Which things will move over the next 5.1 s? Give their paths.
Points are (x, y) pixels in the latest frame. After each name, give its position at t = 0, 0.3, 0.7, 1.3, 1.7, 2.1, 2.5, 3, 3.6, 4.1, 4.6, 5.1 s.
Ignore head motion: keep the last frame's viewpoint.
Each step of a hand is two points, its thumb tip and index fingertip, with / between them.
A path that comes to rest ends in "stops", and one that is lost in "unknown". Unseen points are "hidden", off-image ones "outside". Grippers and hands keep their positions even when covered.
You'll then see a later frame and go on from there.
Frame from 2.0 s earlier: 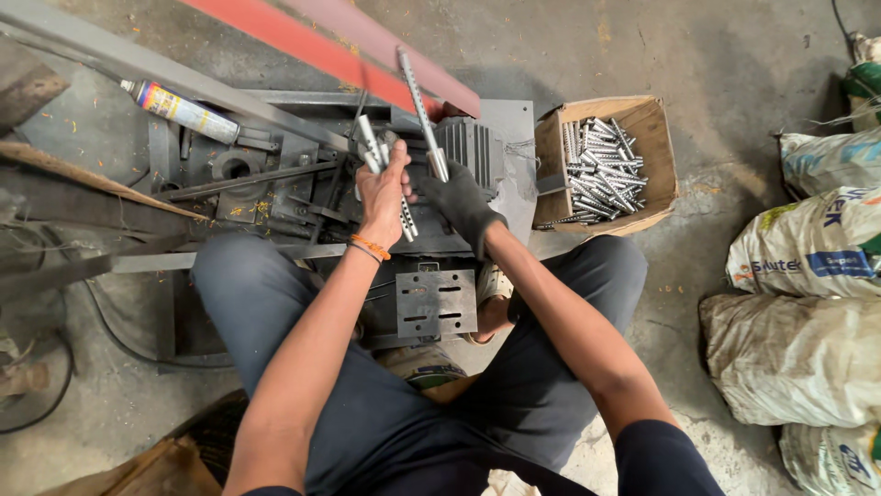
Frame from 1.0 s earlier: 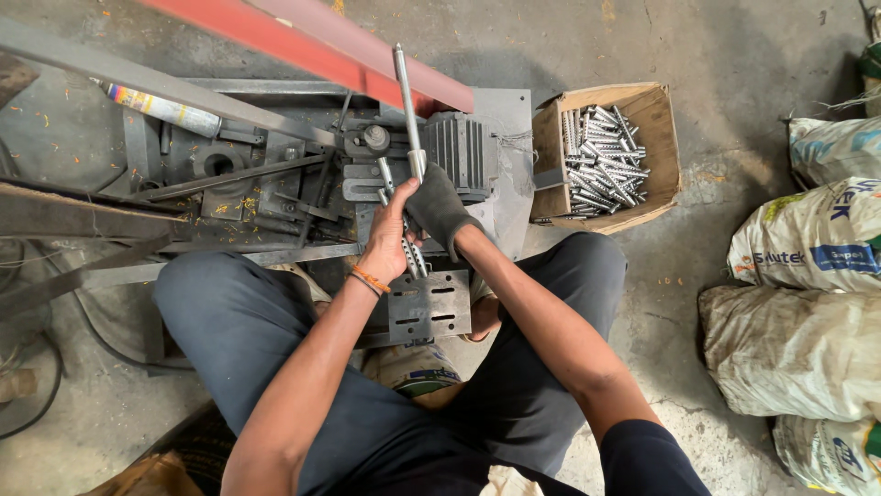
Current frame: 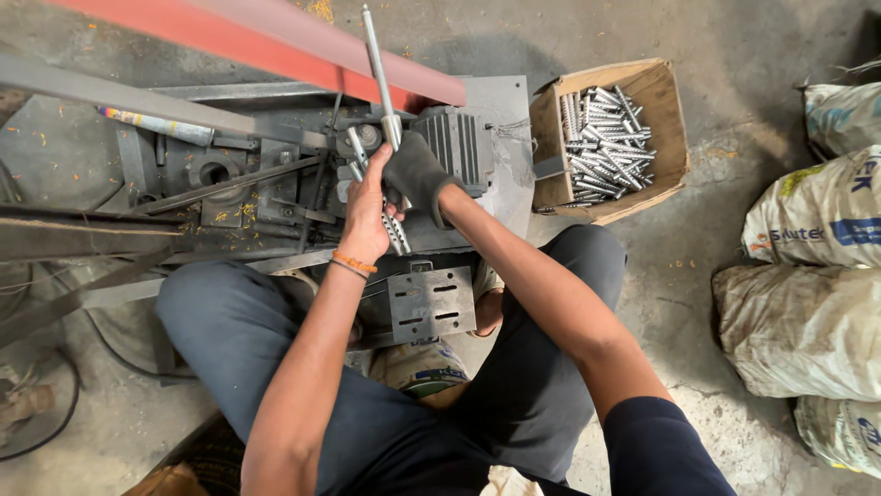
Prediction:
steel mandrel rod with handle: (391, 127) (385, 113) (374, 100) (374, 87) (373, 84) (372, 84) (370, 83) (363, 83) (380, 113) (402, 152) (406, 155) (416, 153)
bunch of perforated metal tubes: (379, 192) (371, 180) (355, 169) (355, 169) (354, 168) (352, 167) (351, 168) (348, 168) (368, 199) (387, 231) (391, 233) (344, 171)
perforated metal tube: (377, 62) (371, 51) (362, 43) (367, 34) (368, 30) (365, 26) (361, 24) (353, 21) (366, 42) (387, 86) (391, 89) (334, 75)
left hand: (384, 147)/(388, 175) (377, 131)/(381, 164) (362, 121)/(363, 157) (365, 124)/(369, 127) (365, 127)/(361, 125) (362, 126)/(358, 125) (361, 127)/(358, 126) (356, 127)/(356, 128) (372, 158)/(376, 172) (395, 198)/(393, 201) (402, 200)/(401, 205) (352, 161)/(339, 130)
right hand: (374, 157)/(382, 170) (362, 144)/(373, 156) (344, 119)/(357, 136) (349, 101)/(349, 128) (346, 120)/(344, 131) (345, 114)/(341, 131) (340, 142)/(340, 136) (340, 132)/(336, 137) (358, 145)/(361, 159) (379, 179)/(384, 195) (387, 187)/(388, 199) (413, 179)/(423, 178)

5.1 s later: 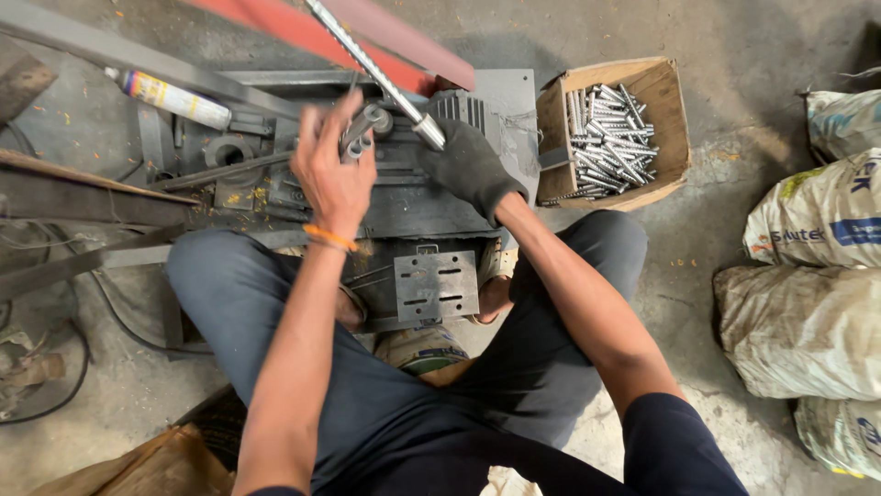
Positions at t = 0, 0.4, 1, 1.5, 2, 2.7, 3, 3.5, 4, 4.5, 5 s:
steel mandrel rod with handle: (425, 127) (444, 170) (436, 202) (454, 180) (420, 139) (414, 134) (406, 132) (391, 95) (389, 67) (383, 60) (379, 60)
bunch of perforated metal tubes: (358, 135) (330, 125) (296, 142) (400, 163) (405, 201) (395, 194) (388, 189) (369, 159) (371, 143) (360, 143) (356, 146)
perforated metal tube: (351, 48) (296, 77) (296, 98) hidden hidden hidden hidden hidden hidden hidden hidden
perforated metal tube: hidden hidden hidden (421, 104) (407, 80) (404, 73) (394, 67) (382, 32) (383, 19) (378, 12) (375, 11)
left hand: (366, 127)/(355, 94) (317, 111)/(311, 73) (289, 85)/(317, 102) (441, 153)/(432, 161) (406, 153)/(413, 176) (397, 150)/(405, 172) (388, 148)/(395, 167) (371, 113)/(377, 147) (376, 99)/(381, 121) (376, 105)/(366, 104) (373, 110)/(361, 103)
right hand: (422, 152)/(431, 153) (474, 210)/(483, 200) (454, 258)/(465, 258) (435, 209)/(440, 214) (398, 165)/(413, 180) (392, 163)/(403, 177) (385, 163)/(396, 178) (369, 128)/(381, 141) (369, 103)/(372, 113) (357, 91)/(354, 109) (355, 98)/(348, 112)

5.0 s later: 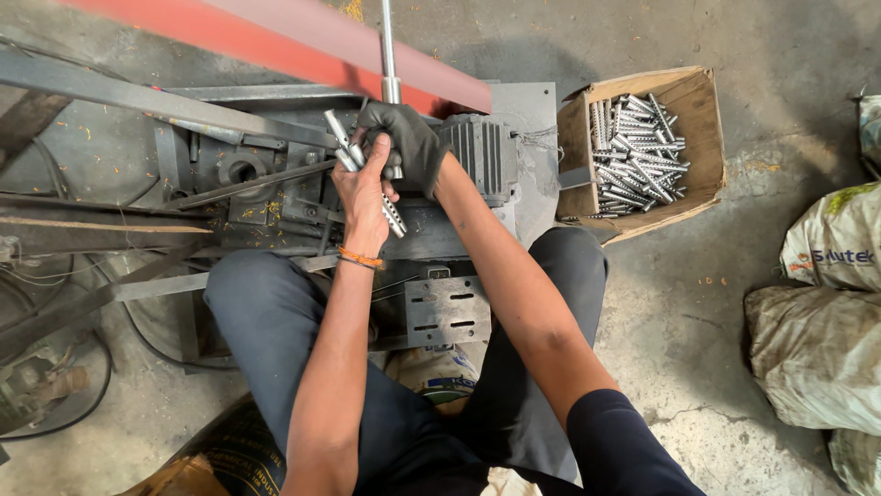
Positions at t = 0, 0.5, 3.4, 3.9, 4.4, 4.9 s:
steel mandrel rod with handle: (391, 87) (392, 102) (418, 259) (424, 231) (458, 225) (434, 161)
bunch of perforated metal tubes: (366, 174) (373, 188) hidden (293, 181) (387, 168) (405, 214)
perforated metal tube: (387, 36) (380, 44) (335, 214) (282, 162) hidden hidden
perforated metal tube: hidden hidden hidden hidden (410, 144) (421, 97)
left hand: (384, 138)/(372, 128) (385, 157)/(376, 144) (262, 151)/(264, 126) (232, 146)/(269, 141) (402, 162)/(417, 163) (408, 181)/(423, 204)
right hand: (365, 125)/(358, 140) (366, 130)/(364, 143) (443, 301)/(446, 282) (452, 279)/(460, 271) (437, 244)/(439, 235) (410, 182)/(418, 188)

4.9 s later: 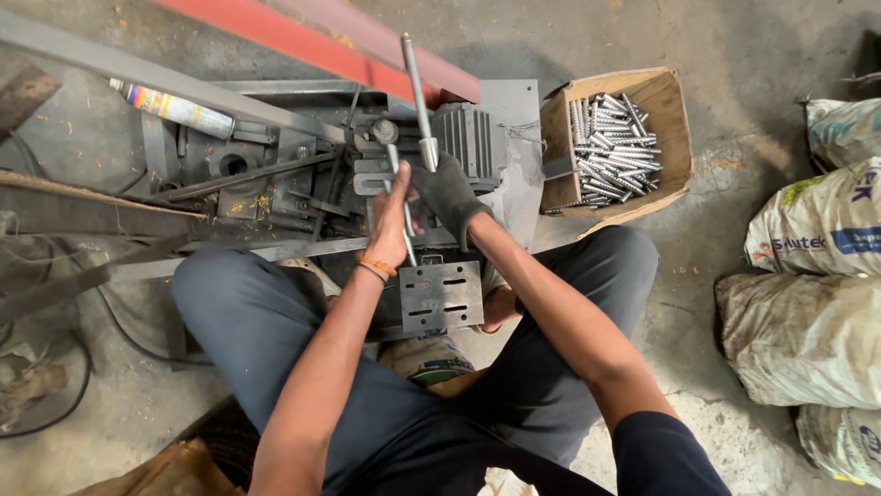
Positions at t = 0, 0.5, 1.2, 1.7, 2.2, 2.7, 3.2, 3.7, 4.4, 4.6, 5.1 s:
steel mandrel rod with handle: (428, 147) (421, 150) (411, 143) (409, 128) (412, 112) (401, 96) (399, 82) (403, 80) (400, 80) stops
bunch of perforated metal tubes: (401, 200) (422, 216) (411, 212) (406, 191) (405, 178) (393, 159) (381, 153) (377, 155) stops
perforated metal tube: (416, 85) (409, 83) (402, 76) (402, 63) (407, 55) (397, 48) (398, 39) (404, 37) (404, 34) stops
left hand: (403, 167)/(417, 191) (407, 175)/(426, 183) (396, 168)/(413, 180) (393, 153)/(414, 165) (395, 132)/(416, 150) (387, 114)/(405, 143) (385, 111)/(391, 148) (392, 118)/(391, 148) (390, 121)/(385, 150) stops
right hand: (406, 168)/(413, 174) (407, 174)/(415, 173) (396, 167)/(410, 166) (394, 152)/(407, 156) (395, 137)/(401, 151) (378, 117)/(386, 128) (375, 95)/(376, 116) (374, 110)/(361, 112) (372, 95)/(367, 112) (373, 93)/(368, 113) (368, 107)/(361, 112)

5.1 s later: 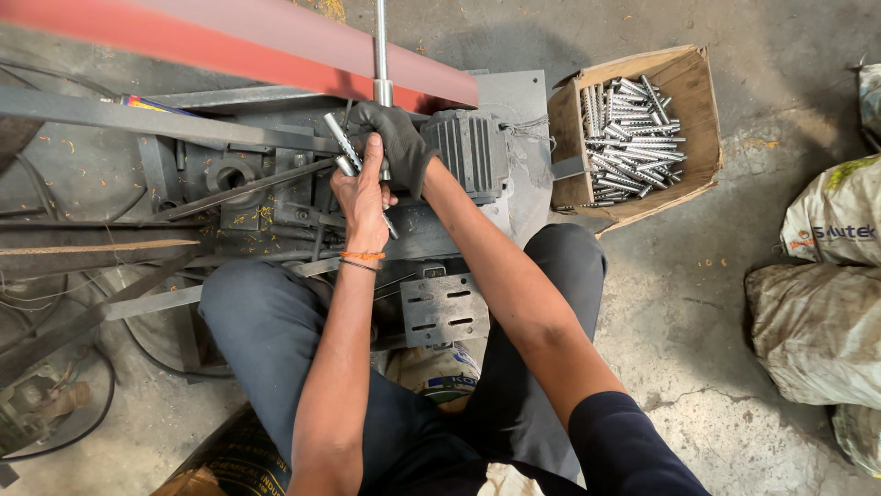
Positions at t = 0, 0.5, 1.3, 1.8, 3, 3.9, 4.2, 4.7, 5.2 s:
steel mandrel rod with handle: (383, 90) (382, 95) (416, 156) (436, 190) (460, 211) (411, 161) (389, 130) (358, 115) (546, 164)
bunch of perforated metal tubes: (361, 174) (364, 181) (404, 246) (359, 196) (406, 201) (398, 222) (375, 200) (339, 177) (317, 190)
perforated metal tube: (381, 37) (379, 35) (392, 84) (339, 129) hidden hidden hidden hidden hidden
perforated metal tube: hidden hidden hidden hidden (425, 135) (394, 94) (368, 60) (329, 50) hidden
left hand: (373, 136)/(373, 162) (373, 143)/(375, 171) (410, 210)/(418, 226) (361, 170)/(373, 137) (445, 188)/(444, 196) (402, 184)/(407, 208) (378, 156)/(386, 181) (348, 138)/(352, 160) (293, 156)/(322, 150)
right hand: (354, 122)/(348, 128) (350, 124)/(349, 126) (413, 220)/(404, 198) (433, 219)/(444, 206) (443, 241)/(448, 250) (388, 192)/(398, 200) (365, 161)/(376, 175) (337, 156)/(346, 141) (572, 119)/(575, 125)

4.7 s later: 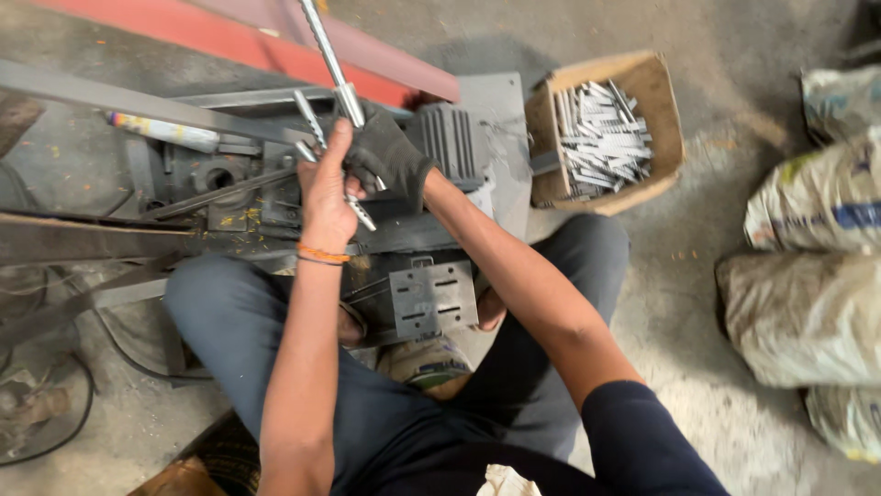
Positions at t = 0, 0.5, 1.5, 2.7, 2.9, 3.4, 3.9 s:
steel mandrel rod with handle: (350, 102) (525, 149) (437, 225) (406, 157) (404, 159) (399, 155) (388, 138)
bunch of perforated metal tubes: (332, 161) (310, 173) (347, 187) (415, 236) (417, 240) (412, 237) (401, 223)
perforated metal tube: hidden hidden (346, 122) (393, 94) (390, 93) (385, 89) (376, 75)
left hand: (340, 123)/(343, 145) (288, 139)/(315, 135) (363, 133)/(383, 152) (394, 174)/(409, 176) (391, 178)/(406, 177) (387, 175)/(401, 175) (374, 156)/(389, 157)
right hand: (329, 140)/(338, 127) (546, 105)/(550, 112) (443, 276)/(448, 257) (388, 184)/(397, 185) (388, 184)/(398, 187) (382, 182)/(390, 185) (370, 164)/(376, 171)

